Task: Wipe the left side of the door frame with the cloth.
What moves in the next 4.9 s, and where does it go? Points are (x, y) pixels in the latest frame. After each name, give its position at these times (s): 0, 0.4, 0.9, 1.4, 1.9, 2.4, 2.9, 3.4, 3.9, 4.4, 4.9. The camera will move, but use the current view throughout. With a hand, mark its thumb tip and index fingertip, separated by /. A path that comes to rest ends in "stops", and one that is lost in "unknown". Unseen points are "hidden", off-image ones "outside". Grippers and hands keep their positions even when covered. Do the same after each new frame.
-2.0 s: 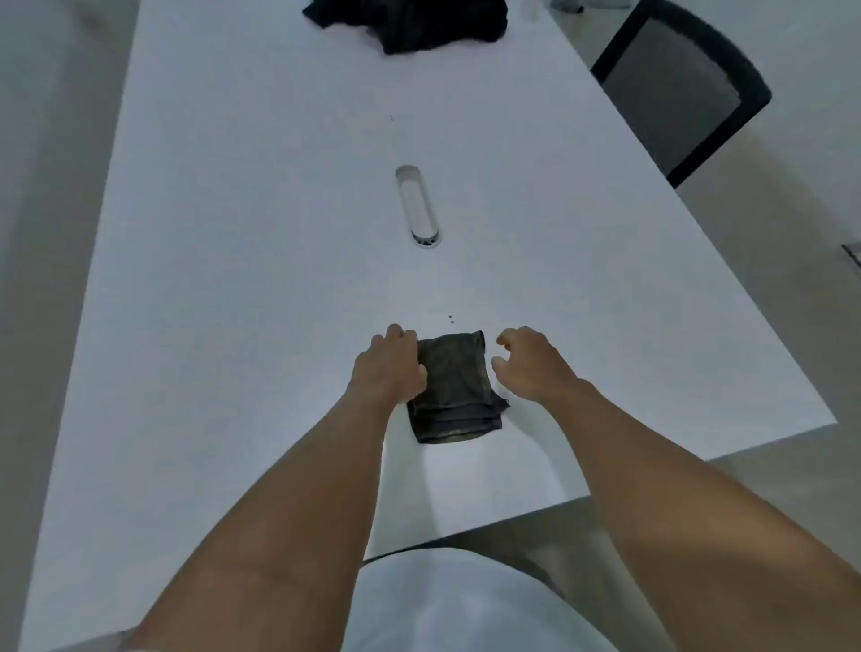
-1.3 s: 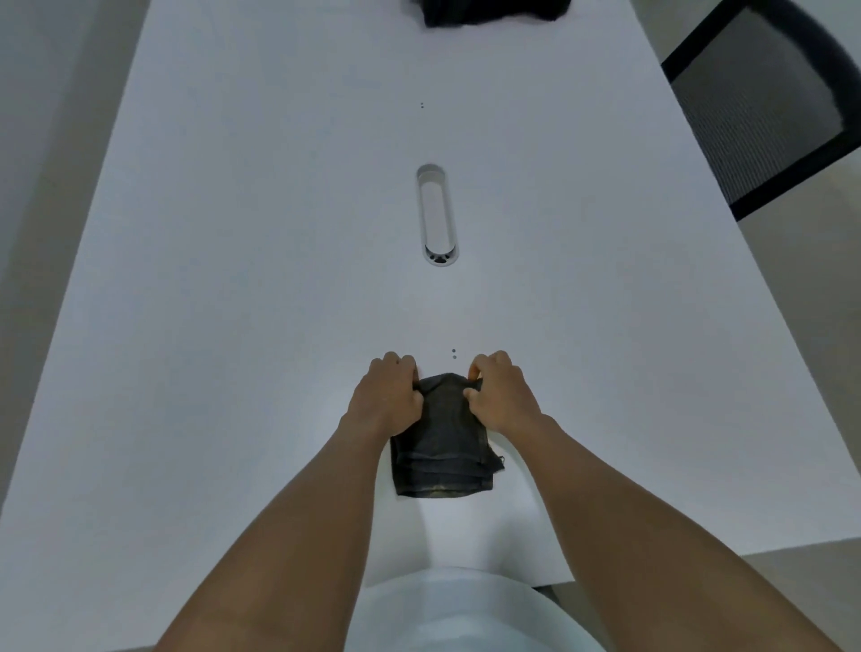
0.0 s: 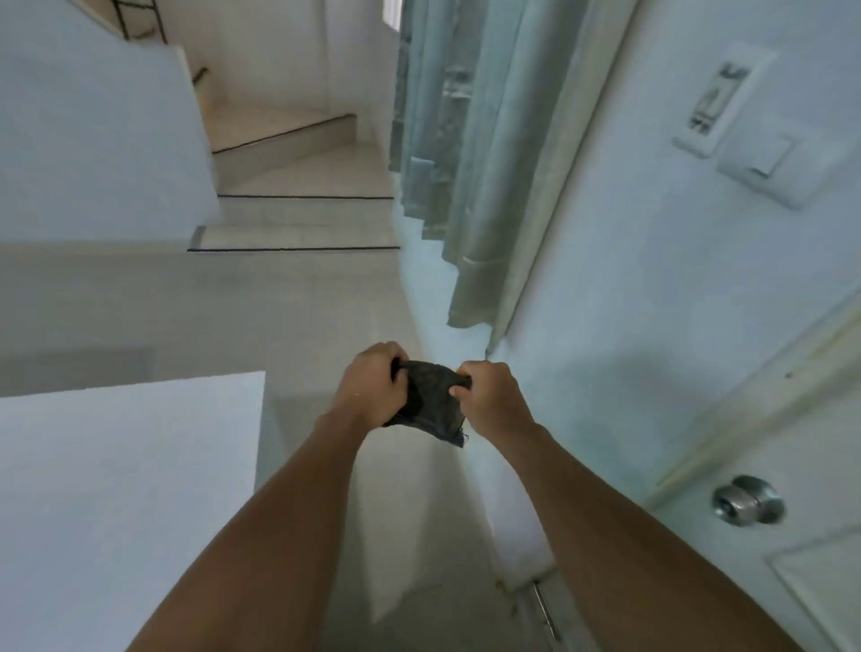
dark gray folded cloth: (428, 401) (603, 438) (694, 476) (696, 470) (671, 459) (661, 467) (688, 452) (763, 395) (755, 392) (792, 379) (860, 317)
left hand: (399, 370)/(404, 369) (590, 390)/(591, 392) (684, 422)/(687, 420) (698, 435)/(664, 432) (681, 446)/(669, 456) (688, 469)/(667, 440) (728, 450)/(688, 415) (803, 405)/(767, 365) (777, 397)/(757, 357) (833, 381)/(793, 333) outside
right hand: (459, 389)/(466, 396) (644, 437)/(648, 438) (732, 484)/(736, 491) (794, 478)/(832, 465) outside (853, 504)/outside (849, 508)/outside (856, 527)/outside outside outside outside

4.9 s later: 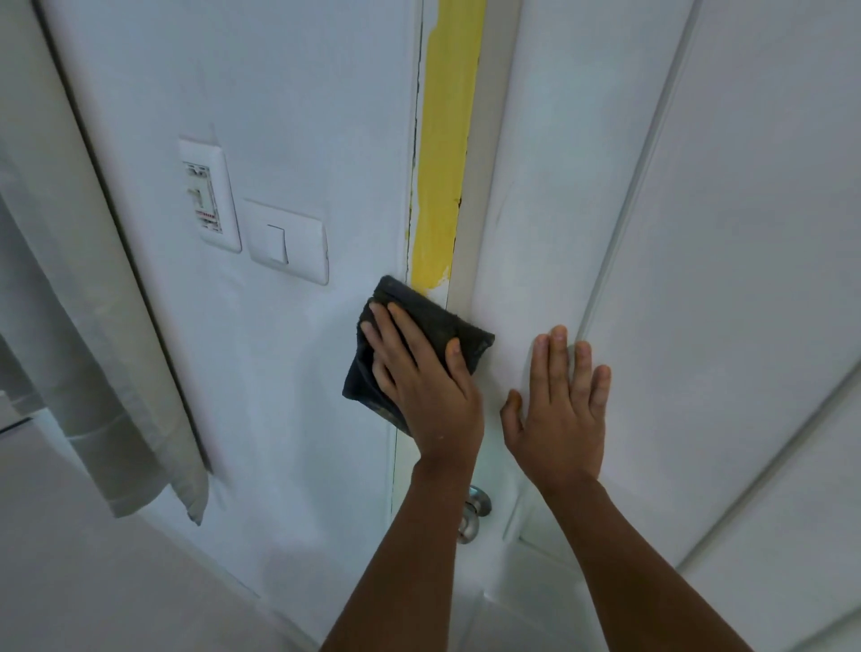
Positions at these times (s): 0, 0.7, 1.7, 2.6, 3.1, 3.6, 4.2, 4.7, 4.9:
dark gray folded cloth: (413, 352) (419, 247) (418, 131) (423, 144) (425, 109) (423, 128) (424, 63) (425, 15) outside
left hand: (440, 333)/(388, 308) (457, 219)/(393, 186) (475, 109)/(417, 44) (482, 121)/(433, 48) (497, 91)/(444, 10) (491, 116)/(443, 20) (493, 49)/outside outside outside
right hand: (521, 386)/(556, 332) (541, 271)/(594, 197) (537, 270)/(587, 202) (554, 229)/(620, 144) (554, 230)/(620, 144) (554, 230)/(620, 144) (576, 159)/(662, 46) (570, 166)/(653, 58) (570, 167)/(652, 56)

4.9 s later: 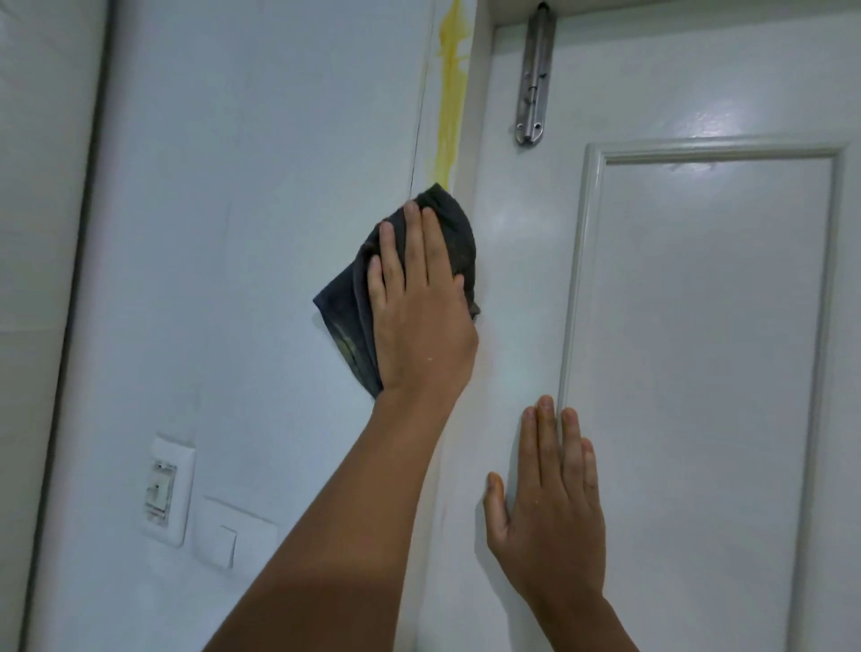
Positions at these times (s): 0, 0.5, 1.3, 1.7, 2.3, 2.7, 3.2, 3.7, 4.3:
dark gray folded cloth: (400, 285) (401, 304) (408, 204) (419, 136) (415, 134) (413, 153) (418, 138) (425, 129) (410, 198)
left hand: (448, 281)/(414, 222) (450, 296)/(420, 232) (461, 196)/(428, 130) (468, 118)/(434, 49) (468, 125)/(442, 44) (469, 156)/(448, 55) (470, 144)/(452, 39) (475, 135)/(466, 28) (466, 220)/(457, 119)
right hand: (499, 478)/(542, 410) (519, 376)/(571, 311) (517, 376)/(566, 308) (521, 301)/(569, 236) (518, 288)/(567, 222) (521, 241)/(571, 179) stops

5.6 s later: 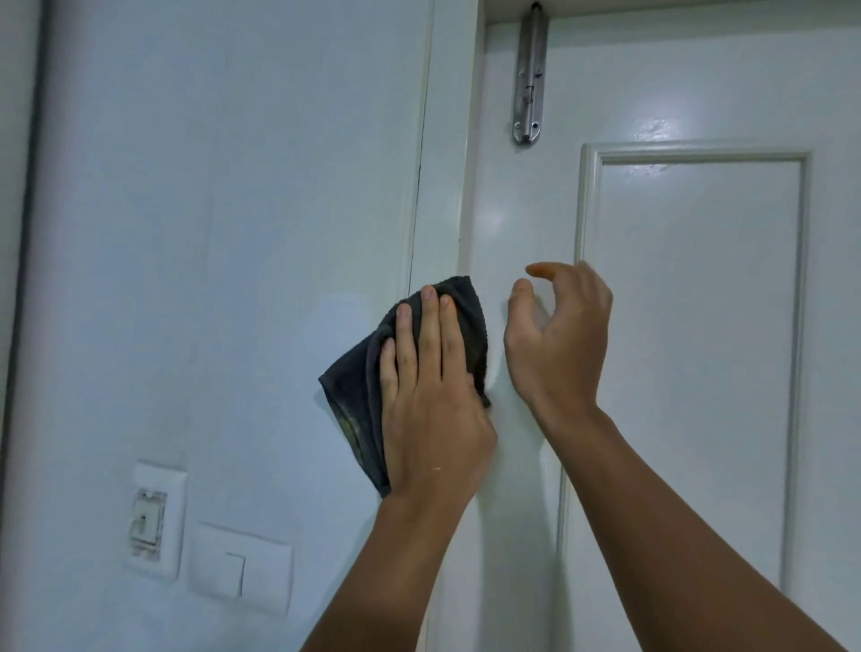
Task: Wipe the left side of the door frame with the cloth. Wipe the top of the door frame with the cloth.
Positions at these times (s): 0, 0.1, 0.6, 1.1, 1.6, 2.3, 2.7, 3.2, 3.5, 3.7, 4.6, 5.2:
dark gray folded cloth: (402, 376) (404, 358) (429, 288) (475, 294) (517, 310) (536, 243) (545, 125) (514, 25) (511, 7) (492, 47) (516, 43) (581, 18)
left hand: (458, 375)/(435, 302) (470, 353)/(435, 283) (461, 271)/(432, 213) (476, 241)/(451, 167) (529, 231)/(507, 224) (538, 133)/(540, 124) (537, 12)/(507, 8) outside outside outside outside outside
right hand: (525, 287)/(526, 273) (489, 287)/(483, 280) (496, 260)/(477, 256) (509, 223)/(500, 221) (554, 229)/(562, 260) (572, 151)/(582, 161) (586, 36)/(588, 37) outside outside outside (486, 23)/outside outside

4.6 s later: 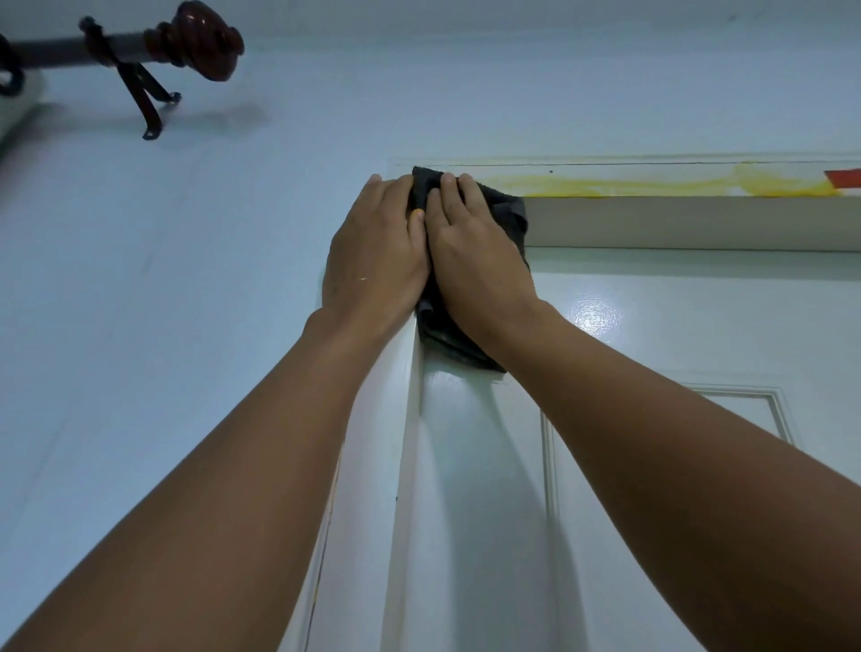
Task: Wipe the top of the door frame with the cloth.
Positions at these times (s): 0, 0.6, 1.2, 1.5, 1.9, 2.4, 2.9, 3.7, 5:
dark gray folded cloth: (464, 266) (526, 253) (568, 252) (561, 246) (568, 244) (511, 242) (613, 255) (751, 252) (635, 252)
left hand: (408, 208)/(415, 183) (423, 225)/(413, 201) (432, 250)/(410, 191) (453, 272)/(413, 196) (432, 278)/(399, 202) (425, 278)/(400, 203) (425, 287)/(402, 212) (636, 371)/(588, 314) (656, 378)/(602, 322)
right hand: (434, 249)/(441, 199) (506, 212)/(526, 168) (551, 216)/(575, 159) (515, 208)/(556, 156) (519, 205)/(555, 155) (481, 191)/(502, 152) (593, 204)/(612, 160) (707, 202)/(742, 165) (613, 214)/(648, 153)

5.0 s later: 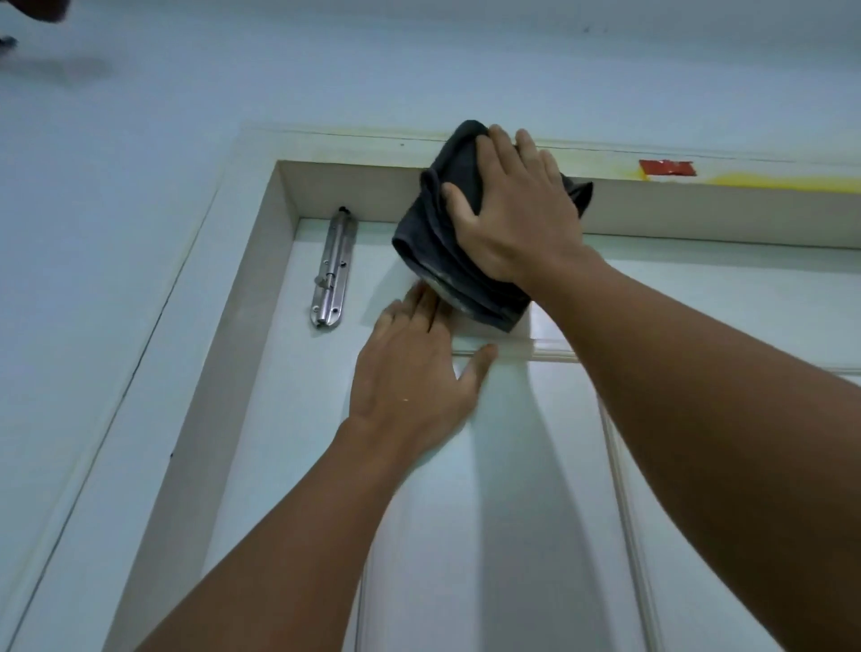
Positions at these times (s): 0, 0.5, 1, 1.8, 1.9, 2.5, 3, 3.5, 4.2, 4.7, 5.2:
dark gray folded cloth: (478, 226) (557, 231) (703, 232) (787, 241) (719, 239) (843, 242) (852, 248) (848, 245) (815, 239) outside outside
left hand: (487, 343)/(451, 293) (495, 342)/(451, 280) (631, 365)/(559, 307) (730, 367)/(656, 303) (750, 365)/(672, 301) (803, 378)/(717, 306) (844, 369)/(753, 297) outside/(813, 316) outside/(812, 326) outside/(822, 320) outside/(817, 324)
right hand: (448, 184)/(486, 132) (535, 188)/(571, 137) (670, 182)/(695, 148) (759, 190)/(776, 155) (712, 194)/(729, 150) (834, 187)/(842, 160) (851, 199)/(859, 161) (857, 201)/outside (822, 198)/(839, 151) outside outside

